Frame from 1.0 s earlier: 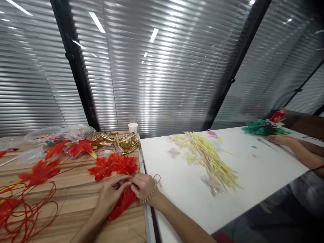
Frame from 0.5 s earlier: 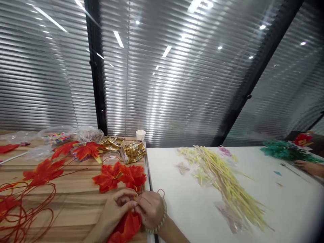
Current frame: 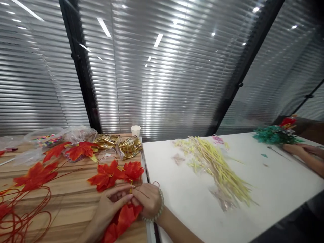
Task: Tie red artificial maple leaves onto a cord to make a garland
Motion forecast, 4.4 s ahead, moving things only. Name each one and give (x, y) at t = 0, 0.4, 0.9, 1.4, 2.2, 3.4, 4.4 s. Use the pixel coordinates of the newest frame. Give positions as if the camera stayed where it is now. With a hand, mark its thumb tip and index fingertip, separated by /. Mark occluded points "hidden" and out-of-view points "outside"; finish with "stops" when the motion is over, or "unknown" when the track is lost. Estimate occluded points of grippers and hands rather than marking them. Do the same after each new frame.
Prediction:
red maple leaf sprig with yellow stem: (125, 216) (124, 210) (125, 208) (127, 206) (124, 207) (128, 204) (137, 167)
thin red cord: (155, 185) (155, 182) (155, 181) (154, 181) (153, 182) (141, 186) (146, 172)
left hand: (132, 196)/(132, 188) (131, 193)/(131, 184) (132, 192)/(131, 184) (129, 195)/(132, 186) (129, 192)/(131, 187) (128, 198)/(134, 183) (122, 185)/(122, 184)
right hand: (136, 195)/(130, 195) (134, 193)/(131, 192) (133, 193)/(128, 192) (134, 194)/(129, 194) (133, 192)/(127, 194) (133, 190)/(131, 190) (147, 172)/(148, 174)

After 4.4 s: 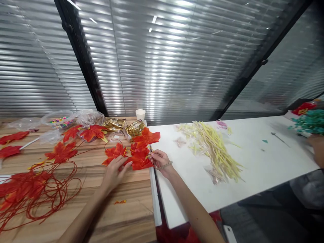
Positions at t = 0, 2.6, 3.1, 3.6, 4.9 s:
red maple leaf sprig with yellow stem: (143, 150) (202, 157) (185, 182) (199, 212) outside
thin red cord: (151, 154) (168, 157) (158, 185) (142, 193) (151, 233)
right hand: (152, 154)/(152, 155) (202, 160)/(199, 160) (182, 164)/(176, 165) unknown

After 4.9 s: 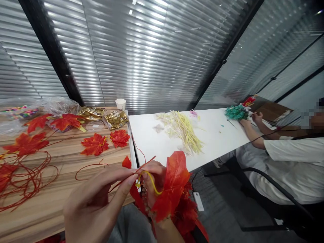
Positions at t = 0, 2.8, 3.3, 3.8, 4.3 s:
red maple leaf sprig with yellow stem: (162, 186) (153, 192) (160, 179) (157, 182) (159, 183)
thin red cord: (124, 177) (141, 170) (135, 174) (135, 170) (140, 170)
left hand: (133, 179)/(132, 174) (140, 177)/(141, 174) (138, 179)/(138, 180) (137, 176)/(135, 179) (140, 174)/(138, 173)
right hand: (144, 173)/(139, 171) (144, 179)/(143, 177) (144, 180)/(141, 177) (144, 172)/(138, 173) (148, 172)/(144, 174)

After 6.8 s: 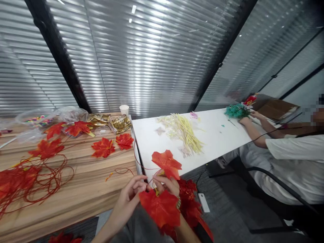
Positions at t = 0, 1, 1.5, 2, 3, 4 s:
red maple leaf sprig with yellow stem: (162, 189) (261, 209) (245, 212) (208, 201) (142, 182) (142, 182)
thin red cord: (141, 173) (167, 187) (160, 189) (130, 182) (134, 152) (124, 160)
left hand: (145, 187)/(149, 180) (117, 189)/(122, 188) (121, 188)/(120, 189) (107, 170)/(105, 174) (135, 155)/(134, 158) (127, 173)/(127, 160)
right hand: (156, 179)/(154, 178) (248, 183)/(246, 182) (228, 186)/(227, 183) unknown

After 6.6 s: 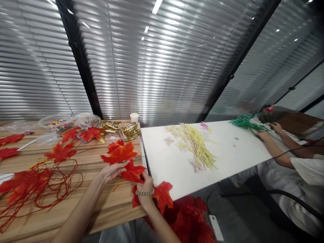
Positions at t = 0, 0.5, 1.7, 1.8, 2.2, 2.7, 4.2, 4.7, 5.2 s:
thin red cord: (144, 174) (132, 173) (133, 171) (133, 171) (133, 173) (132, 172) (130, 171) (131, 171) (131, 174)
right hand: (140, 179)/(135, 172) (136, 177)/(131, 174) (137, 180)/(130, 175) (138, 182)/(130, 175) (135, 181)/(130, 175) (135, 176)/(131, 176) (134, 182)/(128, 174) (135, 174)/(131, 172) (133, 178)/(129, 177)

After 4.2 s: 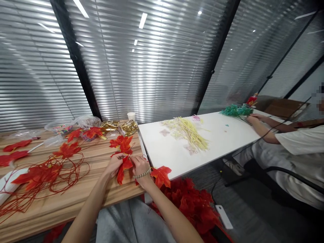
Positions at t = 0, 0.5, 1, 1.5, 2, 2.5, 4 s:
red maple leaf sprig with yellow stem: (125, 161) (125, 160) (123, 160) (125, 161) (125, 161) (126, 161) (135, 162)
thin red cord: (130, 156) (131, 156) (131, 158) (131, 157) (131, 156) (132, 156) (142, 156)
left hand: (131, 160)/(128, 158) (132, 160)/(131, 158) (131, 159)/(130, 158) (132, 160)/(127, 159) (132, 159)/(129, 157) (133, 159)/(129, 157) (141, 158)/(138, 158)
right hand: (135, 165)/(129, 159) (135, 158)/(132, 157) (133, 159)/(130, 159) (133, 160)/(130, 160) (133, 159)/(130, 160) (133, 159)/(131, 161) (142, 159)/(138, 162)

